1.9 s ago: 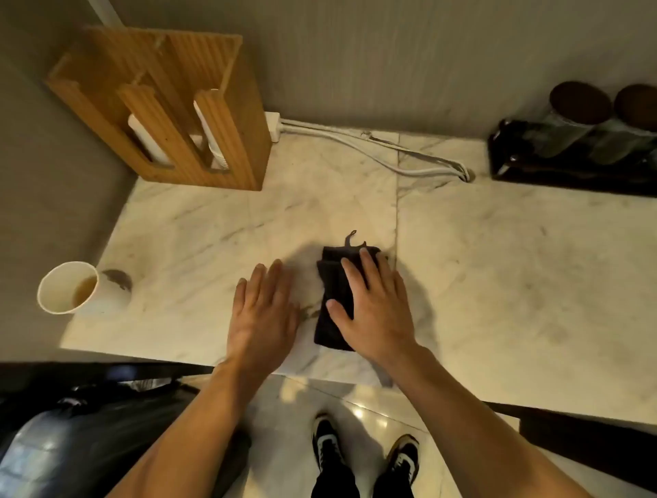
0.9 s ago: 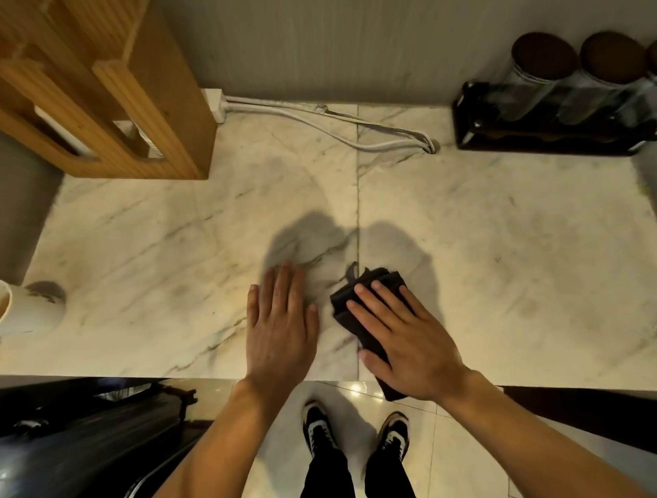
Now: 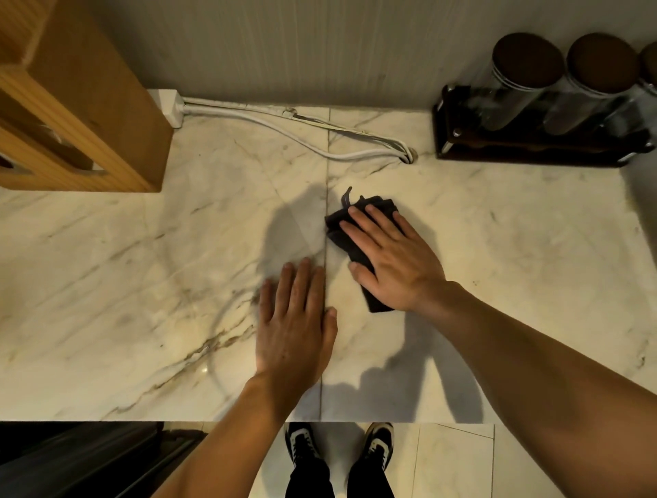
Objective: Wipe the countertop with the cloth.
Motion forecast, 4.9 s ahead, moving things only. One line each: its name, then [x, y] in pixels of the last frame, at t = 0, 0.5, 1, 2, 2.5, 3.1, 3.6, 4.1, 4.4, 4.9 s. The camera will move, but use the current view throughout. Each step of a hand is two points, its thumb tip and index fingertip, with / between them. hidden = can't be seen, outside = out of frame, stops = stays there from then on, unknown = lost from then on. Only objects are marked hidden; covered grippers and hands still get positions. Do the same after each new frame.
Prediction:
black cleaning cloth: [373, 252] [391, 212] [416, 244] [435, 348] [467, 366] [466, 309] [466, 234] [486, 219] [494, 241] [506, 311]
left hand: [329, 307]/[313, 266] [330, 306]/[314, 270] [328, 305]/[315, 264] [330, 304]/[314, 264] [331, 305]/[316, 266] [365, 302]/[345, 262] [361, 302]/[344, 263] [363, 301]/[344, 260] [364, 300]/[345, 260] [359, 299]/[343, 261]
right hand: [353, 259]/[348, 218] [366, 202]/[383, 171] [394, 230]/[429, 208] [403, 336]/[432, 298] [440, 379]/[437, 326] [448, 324]/[435, 275] [440, 232]/[445, 193] [464, 201]/[492, 178] [473, 224]/[506, 203] [484, 290]/[519, 266]

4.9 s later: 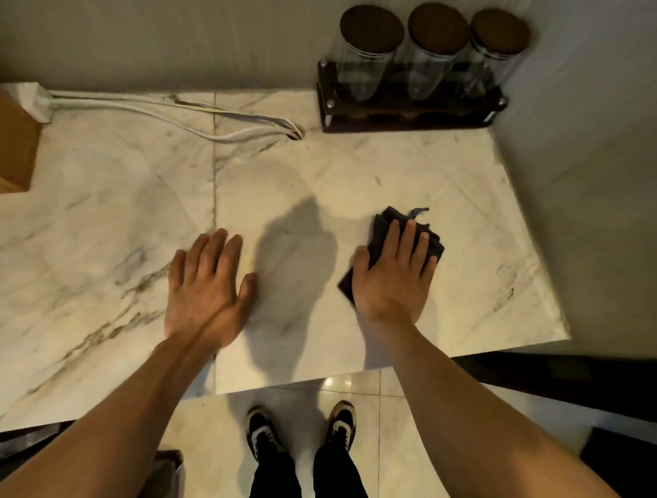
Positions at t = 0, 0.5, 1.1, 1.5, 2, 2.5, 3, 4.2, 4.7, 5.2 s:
black cleaning cloth: [392, 265] [400, 300] [414, 312] [435, 311] [437, 303] [417, 254] [410, 198] [450, 241] [475, 307] [508, 307]
left hand: [249, 272]/[234, 239] [237, 276]/[221, 256] [332, 317]/[319, 287] [359, 316]/[344, 286] stops
right hand: [369, 248]/[400, 223] [372, 286]/[400, 254] [383, 309]/[399, 266] [410, 320]/[408, 274] [415, 315]/[406, 269] [397, 265]/[388, 223] [385, 202]/[385, 166] [427, 225]/[456, 204] [450, 296]/[467, 260] [487, 312]/[477, 274]

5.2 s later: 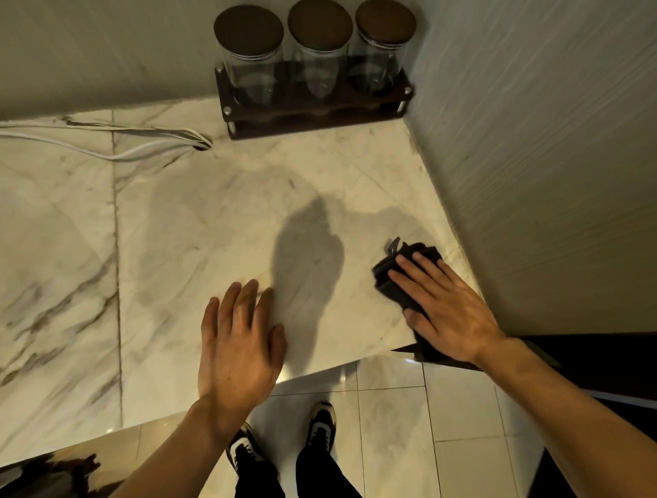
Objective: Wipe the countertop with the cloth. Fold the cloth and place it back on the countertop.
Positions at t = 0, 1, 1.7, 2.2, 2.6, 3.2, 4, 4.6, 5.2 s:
black cleaning cloth: [425, 298] [386, 163] [401, 188] [425, 259] [441, 303] [451, 351] [298, 472] [173, 451] [25, 368]
left hand: [273, 327]/[261, 294] [274, 329]/[263, 296] [274, 328]/[263, 296] [275, 326]/[262, 294] [274, 327]/[261, 296] [272, 326]/[260, 296] [241, 381]/[259, 370] [110, 426]/[132, 400] outside
right hand: [407, 305]/[394, 267] [362, 150]/[372, 125] [386, 176]/[401, 151] [414, 244]/[431, 216] [435, 289]/[451, 261] [453, 335]/[464, 306] [295, 439]/[272, 459] [236, 373]/[179, 413] [74, 325]/[67, 291]

